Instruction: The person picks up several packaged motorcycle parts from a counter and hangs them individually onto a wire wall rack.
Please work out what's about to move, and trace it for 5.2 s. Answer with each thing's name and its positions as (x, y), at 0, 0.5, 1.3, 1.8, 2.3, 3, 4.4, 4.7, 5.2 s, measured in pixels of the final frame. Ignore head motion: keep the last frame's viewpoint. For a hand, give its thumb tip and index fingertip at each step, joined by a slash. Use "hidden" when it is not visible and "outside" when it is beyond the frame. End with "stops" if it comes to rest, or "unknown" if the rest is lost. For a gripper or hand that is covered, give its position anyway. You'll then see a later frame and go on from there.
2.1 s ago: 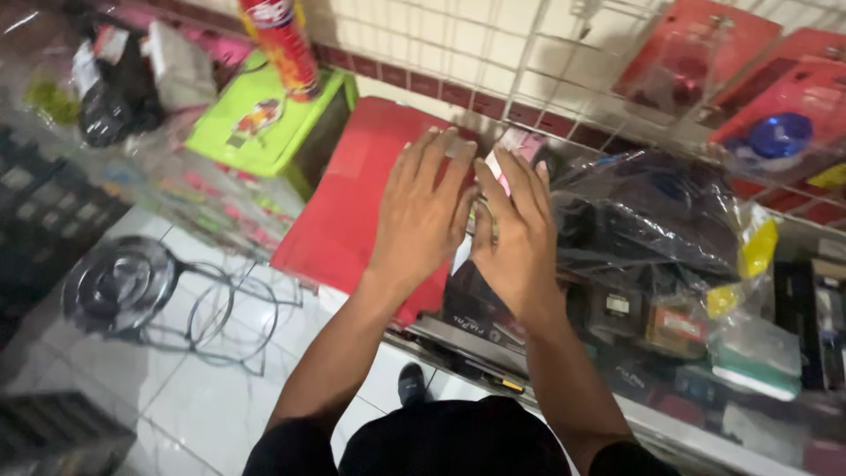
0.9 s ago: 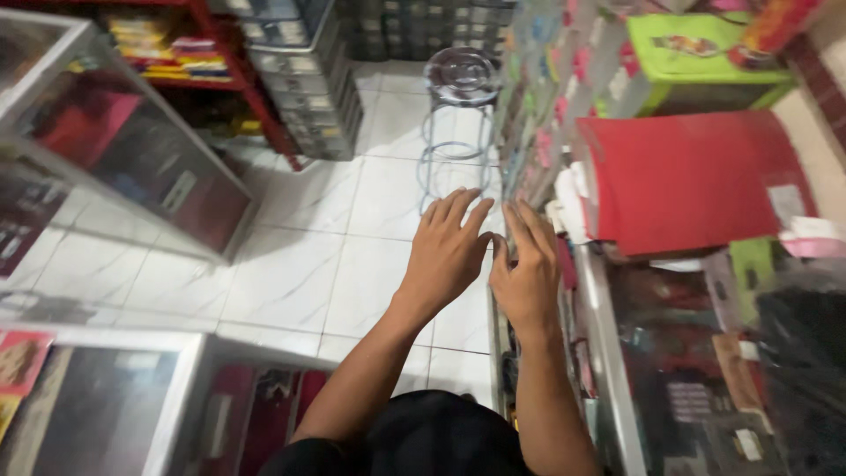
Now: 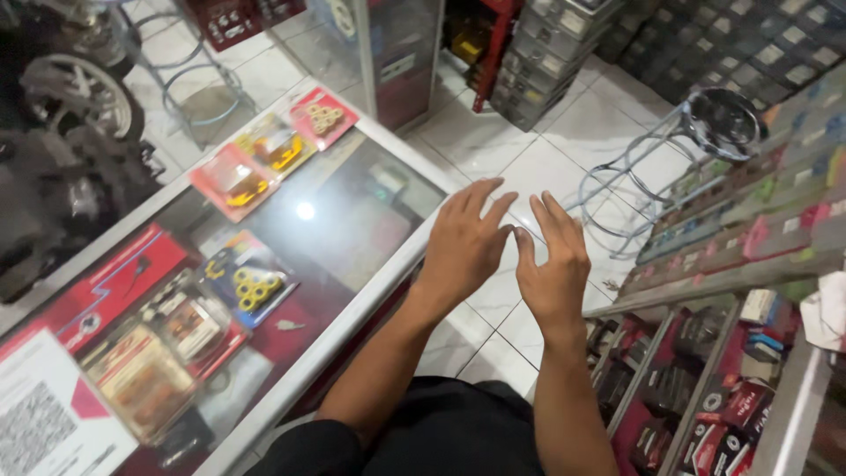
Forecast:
orange blister pack with gold and clear part: (234, 181) (234, 181) (214, 173) (193, 168) (225, 184) (374, 234) outside outside outside
left hand: (506, 230)/(512, 193) (363, 226)/(338, 193) (225, 179)/(194, 195) (230, 182)/(179, 180) (271, 211)/(224, 191) (354, 239)/(373, 239) outside outside outside
right hand: (519, 230)/(532, 199) (383, 226)/(380, 190) (254, 213)/(239, 177) (251, 213)/(235, 176) (273, 206)/(259, 154) (404, 255)/(405, 198) outside outside outside

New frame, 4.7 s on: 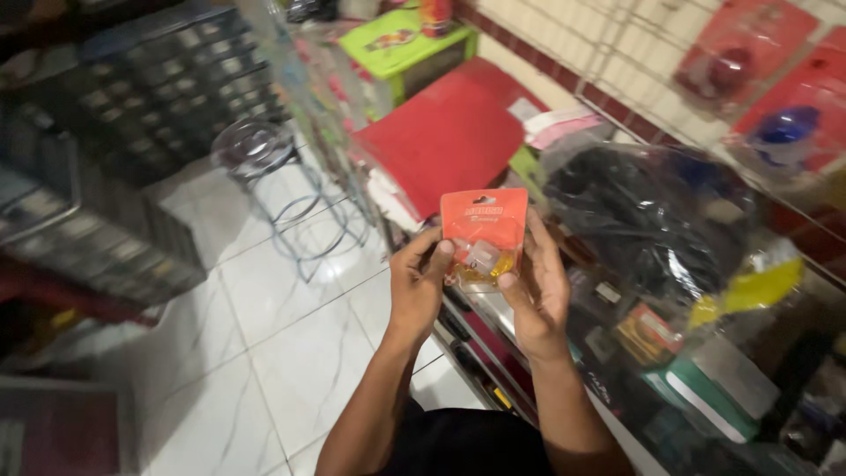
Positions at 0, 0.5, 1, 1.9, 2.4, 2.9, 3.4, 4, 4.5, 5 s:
orange blister pack with gold and clear part: (482, 238) (568, 174) (658, 79) (721, 42) (745, 18) outside (752, 30) (761, 33) (758, 19) (755, 9)
left hand: (450, 242)/(462, 229) (533, 167)/(549, 163) (613, 74)/(637, 61) (681, 32)/(693, 33) (677, 25)/(704, 2) outside outside outside outside outside
right hand: (504, 276)/(528, 210) (566, 217)/(633, 165) (631, 135)/(745, 76) (683, 99)/(795, 50) (706, 76)/(811, 24) (703, 66)/(803, 11) (678, 76)/(730, 17) (681, 81)/(731, 15) (681, 86)/(735, 3) (681, 84)/(733, 10)

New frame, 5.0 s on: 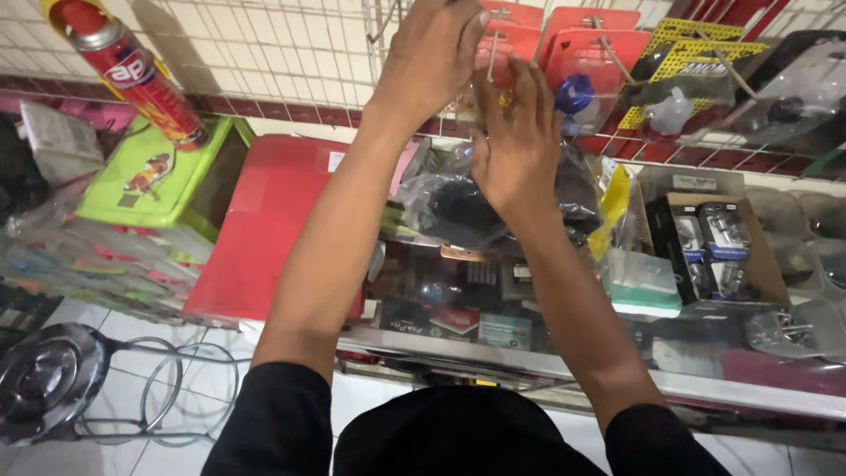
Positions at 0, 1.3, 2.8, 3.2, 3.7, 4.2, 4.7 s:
orange blister pack with gold and clear part: (497, 63) (453, 84) stops
left hand: (481, 15)/(479, 19) (436, 384)/(422, 345) outside outside outside unknown
right hand: (478, 134)/(481, 69) (458, 376)/(448, 339) outside outside outside unknown

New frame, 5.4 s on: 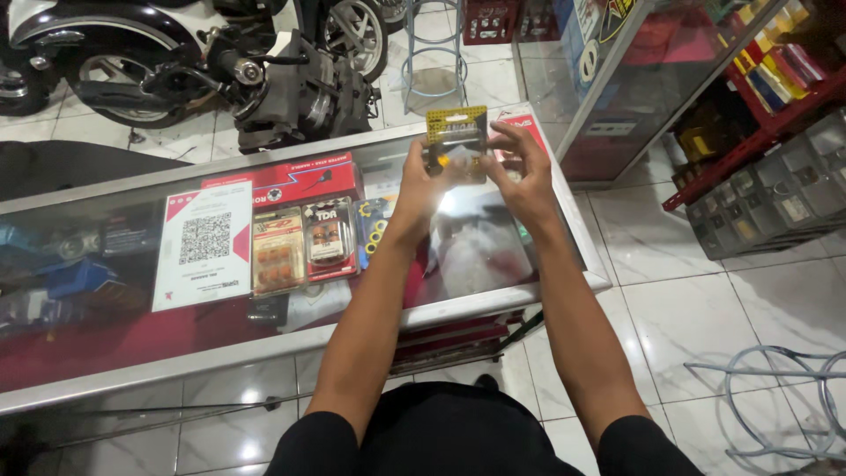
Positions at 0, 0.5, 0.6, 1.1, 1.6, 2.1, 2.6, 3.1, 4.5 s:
yellow and black ANOM blister pack: (457, 143) (469, 224) (466, 241) (497, 284) (599, 339) outside outside outside hidden
left hand: (462, 159)/(447, 142) (473, 253)/(449, 182) (475, 269)/(456, 200) (511, 316)/(520, 270) (572, 359)/(597, 313) outside/(802, 442) outside outside unknown
right hand: (484, 160)/(494, 123) (492, 247)/(504, 202) (495, 265)/(508, 221) (525, 322)/(558, 288) (603, 367)/(641, 340) outside outside outside unknown

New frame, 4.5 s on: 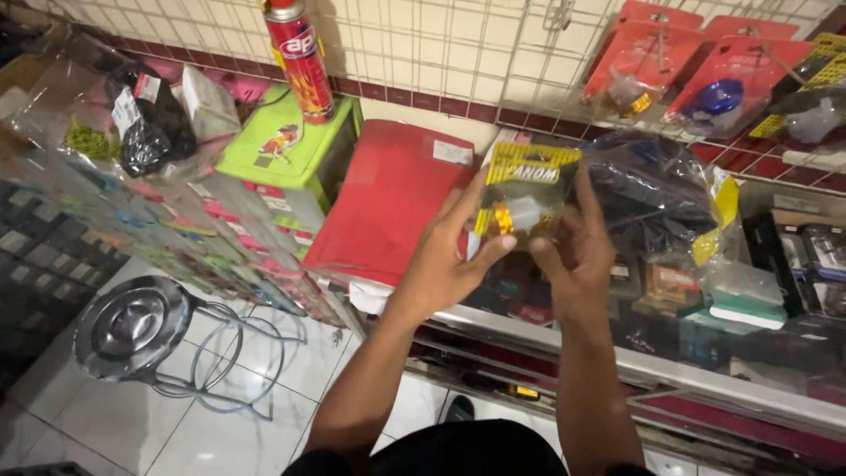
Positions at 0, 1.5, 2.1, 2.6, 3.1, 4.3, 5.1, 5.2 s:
yellow and black ANOM blister pack: (526, 193) (546, 6) outside outside outside outside (578, 36) (575, 27)
left hand: (512, 240)/(486, 163) (520, 53)/outside (516, 47)/outside outside outside (443, 122)/(445, 79) (515, 62)/(540, 11) (529, 34)/outside
right hand: (534, 236)/(583, 167) (538, 49)/(583, 1) (523, 45)/outside (508, 40)/outside (500, 42)/outside (436, 152)/(452, 92) (558, 111)/(558, 70) (559, 91)/(561, 38)

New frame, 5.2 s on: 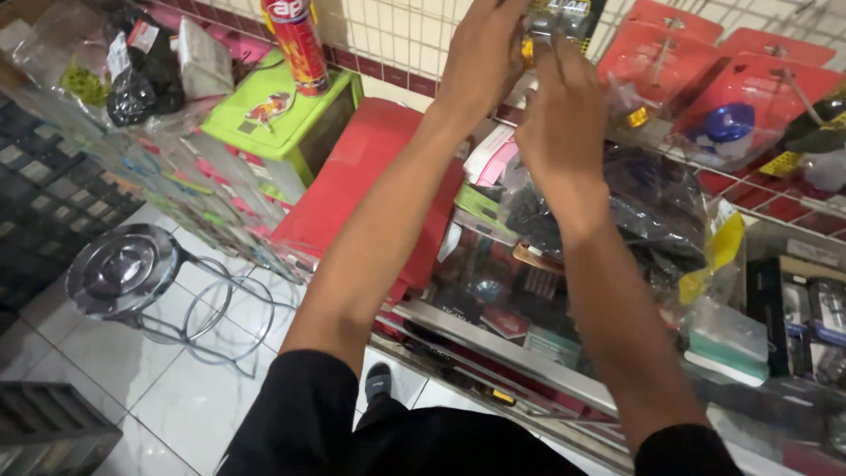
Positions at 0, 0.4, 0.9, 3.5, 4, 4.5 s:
yellow and black ANOM blister pack: (559, 26) (566, 1) (569, 1) outside outside outside
left hand: (515, 30)/outside (533, 8)/outside outside outside outside outside
right hand: (538, 93)/(542, 37) (537, 66)/(550, 17) (549, 55)/(559, 2) (532, 52)/outside (522, 56)/outside (535, 68)/outside

